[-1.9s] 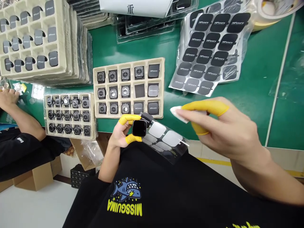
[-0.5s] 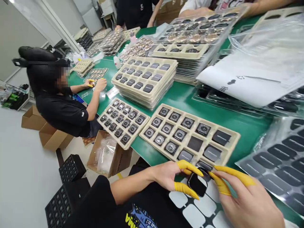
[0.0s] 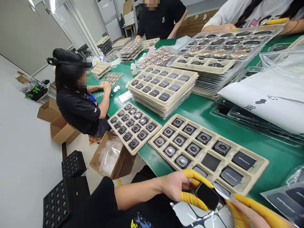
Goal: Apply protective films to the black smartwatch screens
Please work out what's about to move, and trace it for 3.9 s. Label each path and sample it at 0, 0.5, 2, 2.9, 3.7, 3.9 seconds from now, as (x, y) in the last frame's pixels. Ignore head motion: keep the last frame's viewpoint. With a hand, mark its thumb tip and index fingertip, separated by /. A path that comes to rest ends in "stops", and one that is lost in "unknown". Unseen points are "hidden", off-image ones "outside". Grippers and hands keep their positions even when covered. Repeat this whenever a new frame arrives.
black smartwatch body: (208, 196) (189, 177) (199, 183) stops
partly used clear sheet of films: (202, 217) (198, 208) (209, 208) (211, 211) stops
black protective film with logo: (232, 198) (247, 213) (204, 183) (206, 185) stops
left hand: (210, 213)/(210, 187) (190, 197)/(192, 171) (193, 197)/(204, 175) stops

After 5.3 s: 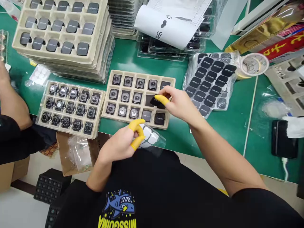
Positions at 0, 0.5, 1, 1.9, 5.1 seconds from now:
black smartwatch body: (158, 101) (150, 100) stops
black smartwatch body: (152, 85) (155, 84) (152, 85) (144, 136) (141, 140)
partly used clear sheet of films: (151, 137) hidden hidden (144, 146) (147, 154)
black protective film with logo: (158, 101) (150, 100) stops
right hand: (155, 101)/(156, 102) (152, 87)/(155, 80) (151, 90)/(151, 82) (136, 141)/(138, 130) (293, 83)/(297, 84)

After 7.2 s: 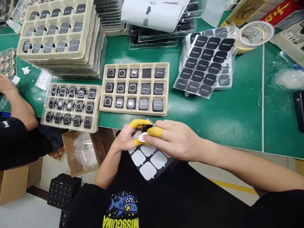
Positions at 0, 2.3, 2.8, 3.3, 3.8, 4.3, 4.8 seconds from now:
black smartwatch body: (147, 130) (147, 132) (146, 130) (143, 131) (141, 129) (140, 125) (135, 126)
partly used clear sheet of films: (151, 160) (144, 150) (140, 149) (141, 151) (145, 153) (145, 151) (143, 150)
small white wiping cloth: (143, 137) hidden hidden (140, 137) (139, 128) (140, 120) (155, 126)
left hand: (150, 144)/(148, 123) (155, 139)/(152, 125) (154, 139)/(151, 125) (152, 148)/(147, 126) (150, 143)/(144, 125) (144, 135)/(142, 115) (138, 144)/(133, 116)

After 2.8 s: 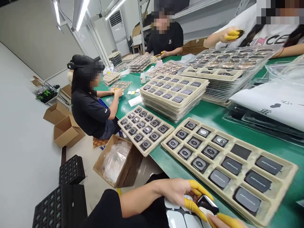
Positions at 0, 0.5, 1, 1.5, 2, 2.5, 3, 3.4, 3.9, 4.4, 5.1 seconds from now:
black smartwatch body: (208, 205) (203, 202) (203, 197) (213, 192) (211, 187) (212, 190) (201, 190) (198, 194) (201, 194) (199, 176) (200, 190)
partly used clear sheet of films: (183, 217) (185, 221) outside (205, 227) (212, 221) (201, 227) (196, 223) (189, 222) (183, 216) (200, 214) outside
small white wiping cloth: hidden (202, 204) (218, 194) (233, 190) (264, 212) (227, 195) (237, 203) (211, 193) (217, 209) (265, 219) (224, 194)
left hand: outside/(217, 208) outside/(211, 203) (212, 226)/(209, 197) (217, 208)/(219, 184) (207, 207)/(213, 176) (207, 210)/(216, 183) (199, 207)/(203, 181) (206, 220)/(208, 192) (205, 219)/(210, 195) (200, 198)/(198, 166) (209, 213)/(218, 188)

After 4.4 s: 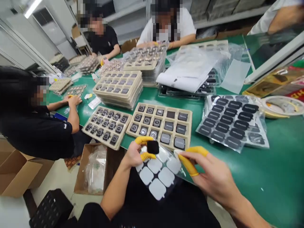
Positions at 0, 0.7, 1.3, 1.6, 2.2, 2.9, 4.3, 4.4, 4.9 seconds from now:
black smartwatch body: (152, 147) (155, 157) (158, 153) (158, 153) (160, 151) (170, 169) (162, 181) (166, 186) (155, 186)
partly used clear sheet of films: (159, 174) (162, 189) (159, 179) (164, 176) (174, 169) (180, 158) (177, 159) (178, 159) (177, 162)
small white wiping cloth: (178, 155) (154, 154) (163, 157) (171, 144) (259, 174) (273, 164) stops
left hand: (156, 163)/(151, 140) (163, 170)/(164, 149) (158, 169)/(159, 146) (157, 167)/(157, 144) (161, 166)/(159, 142) (166, 179)/(173, 165) (156, 202)/(169, 176) (161, 206)/(176, 182) (152, 203)/(161, 176)
right hand: (189, 157)/(181, 156) (162, 154)/(156, 155) (171, 159)/(164, 162) (177, 145)/(173, 145) (272, 179)/(271, 176) (212, 162)/(196, 171) (210, 189)/(209, 156) (197, 188)/(197, 151) (189, 174)/(187, 167)

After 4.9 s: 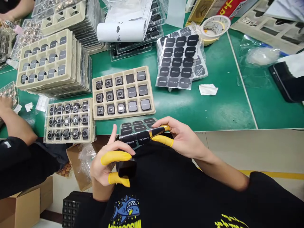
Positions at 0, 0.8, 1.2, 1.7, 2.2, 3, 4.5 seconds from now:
black smartwatch body: (127, 168) (129, 158) (132, 150) (130, 140) (126, 129) (131, 132) (131, 132)
partly used clear sheet of films: (142, 132) (142, 139) (143, 136) (145, 136) (139, 126) (144, 134) (142, 136)
black protective film with logo: (158, 131) (152, 130) (152, 128) (153, 127) (158, 119) (128, 132) (128, 132)
left hand: (129, 185)/(130, 156) (129, 177)/(129, 150) (135, 166)/(131, 141) (132, 152)/(128, 131) (131, 139)/(122, 123) (137, 147)/(128, 123) (135, 145)/(127, 123)
right hand: (153, 138)/(152, 130) (147, 136)/(149, 126) (153, 129)/(149, 125) (159, 122)/(150, 127) (157, 132)/(157, 133) (127, 128)/(130, 131) (128, 128)/(130, 131)

